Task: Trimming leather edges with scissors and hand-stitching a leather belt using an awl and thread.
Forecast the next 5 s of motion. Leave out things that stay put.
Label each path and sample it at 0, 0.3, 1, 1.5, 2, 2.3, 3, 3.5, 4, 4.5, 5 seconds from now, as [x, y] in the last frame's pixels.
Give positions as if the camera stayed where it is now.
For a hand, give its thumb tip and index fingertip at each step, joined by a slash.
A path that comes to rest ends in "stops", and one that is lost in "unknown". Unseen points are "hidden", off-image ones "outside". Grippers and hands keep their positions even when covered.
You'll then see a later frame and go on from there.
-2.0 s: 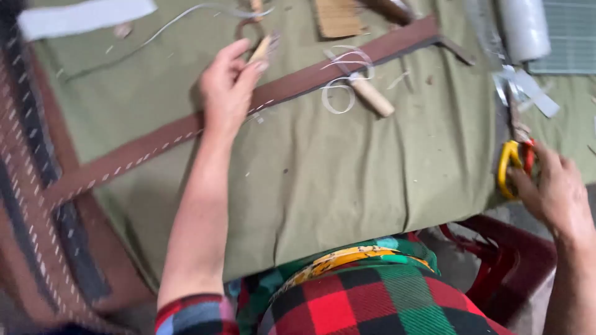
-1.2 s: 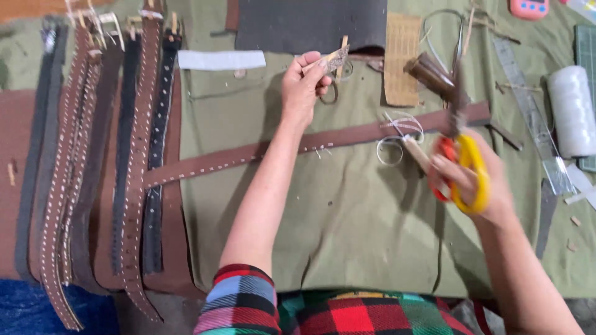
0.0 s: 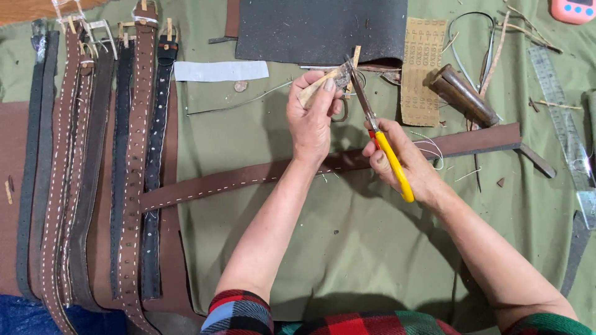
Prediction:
scissors with red and yellow handles: [374, 128] [375, 129] [375, 131] [379, 131] [378, 132] [380, 134] [386, 135] stops
small flat mottled tan piece: [325, 85] [326, 88] [328, 88] [330, 89] [329, 89] [336, 94] [341, 97] [339, 95] [344, 99] stops
left hand: [331, 81]/[321, 73] [337, 82]/[328, 75] [340, 84]/[331, 76] [341, 84]/[332, 77] [340, 83]/[331, 76] [352, 90]/[342, 81] [358, 93]/[348, 83] [355, 91]/[346, 83] [359, 96]/[351, 87] stops

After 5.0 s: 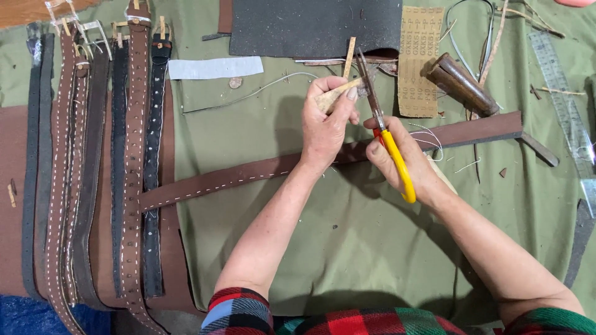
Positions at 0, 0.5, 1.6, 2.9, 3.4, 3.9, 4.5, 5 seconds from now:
scissors with red and yellow handles: [382, 126] [386, 125] [426, 98] [421, 100] [389, 117] [383, 117] [383, 117] [374, 127]
small flat mottled tan piece: [339, 94] [345, 96] [378, 113] [369, 104] [324, 83] [333, 76] [331, 58] [334, 61]
left hand: [353, 90]/[344, 81] [358, 91]/[349, 83] [385, 116]/[375, 89] [365, 98]/[366, 97] [323, 79]/[301, 54] [321, 80]/[314, 68] [330, 81]/[322, 65] [344, 82]/[335, 76]
right hand: [370, 145]/[367, 126] [369, 143]/[367, 133] [402, 113]/[410, 93] [396, 109]/[403, 100] [389, 125]/[374, 113] [382, 131]/[368, 115] [381, 131]/[368, 115] [368, 149]/[365, 117]

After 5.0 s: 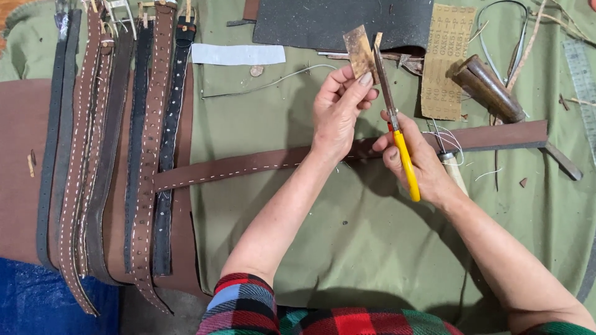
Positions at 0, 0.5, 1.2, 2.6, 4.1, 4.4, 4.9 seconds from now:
small flat mottled tan piece: [360, 54] [359, 54] [360, 54] [359, 54] [376, 61] [375, 61] [362, 54]
left hand: [369, 77]/[360, 70] [367, 76]/[359, 71] [370, 79]/[360, 76] [368, 78]/[365, 75] [382, 88]/[379, 86] [381, 89]/[379, 86] [371, 81]/[369, 78]

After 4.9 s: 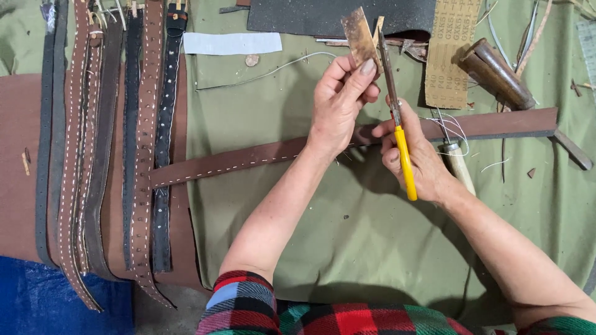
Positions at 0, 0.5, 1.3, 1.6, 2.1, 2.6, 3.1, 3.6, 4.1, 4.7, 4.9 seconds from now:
right hand: [385, 146]/[394, 97] [385, 145]/[391, 98] [384, 148]/[390, 97] [384, 149]/[389, 98] [383, 148]/[388, 97] [377, 153]/[386, 98] [379, 149]/[390, 99] [383, 145]/[388, 104] [385, 143]/[387, 105] [384, 144]/[392, 108] [382, 141]/[395, 110]

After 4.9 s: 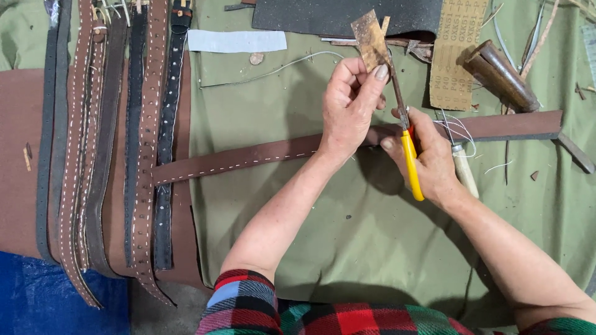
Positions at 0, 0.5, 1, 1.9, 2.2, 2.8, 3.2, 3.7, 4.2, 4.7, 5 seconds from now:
small flat mottled tan piece: [372, 42] [371, 43] [365, 46] [380, 53] [379, 54] [386, 59] [386, 61] [385, 63] [383, 63] [375, 73] [379, 73]
left hand: [382, 70]/[377, 75] [383, 71]/[376, 76] [374, 63]/[369, 73] [388, 72]/[368, 88] [386, 71]/[368, 89] [392, 77]/[376, 92] [391, 77]/[375, 94] [391, 78]/[373, 95] [390, 77]/[373, 95] [376, 74]/[376, 85] [381, 74]/[372, 90]
right hand: [386, 142]/[400, 111] [392, 138]/[394, 115] [384, 144]/[396, 115] [399, 136]/[399, 119] [396, 138]/[398, 123] [393, 142]/[403, 115] [392, 140]/[402, 119] [392, 141]/[400, 119] stops

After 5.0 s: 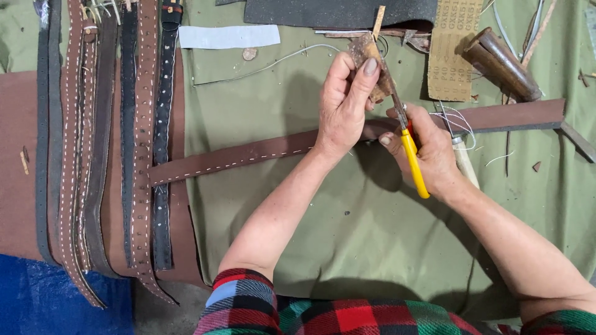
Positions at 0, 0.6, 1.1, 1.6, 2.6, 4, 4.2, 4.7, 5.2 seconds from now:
scissors with red and yellow handles: [402, 122] [400, 121] [404, 121] [410, 110] [427, 95] [435, 91] [436, 88] [439, 88] [441, 86]
small flat mottled tan piece: [372, 65] [369, 63] [377, 70] [385, 75] [371, 59] [386, 68] [378, 64] [367, 59] [362, 57]
left hand: [374, 66]/[365, 83] [371, 62]/[363, 81] [378, 69]/[372, 84] [387, 76]/[383, 87] [364, 68]/[365, 81] [382, 69]/[387, 85] [373, 69]/[379, 81] [379, 77]/[380, 72] [373, 76]/[374, 73]
right hand: [385, 136]/[396, 113] [385, 143]/[396, 112] [385, 139]/[400, 110] [398, 125]/[396, 110] [416, 99]/[407, 97] [415, 101]/[411, 92] [417, 99]/[411, 91] [422, 95]/[417, 90] [424, 92]/[417, 91]

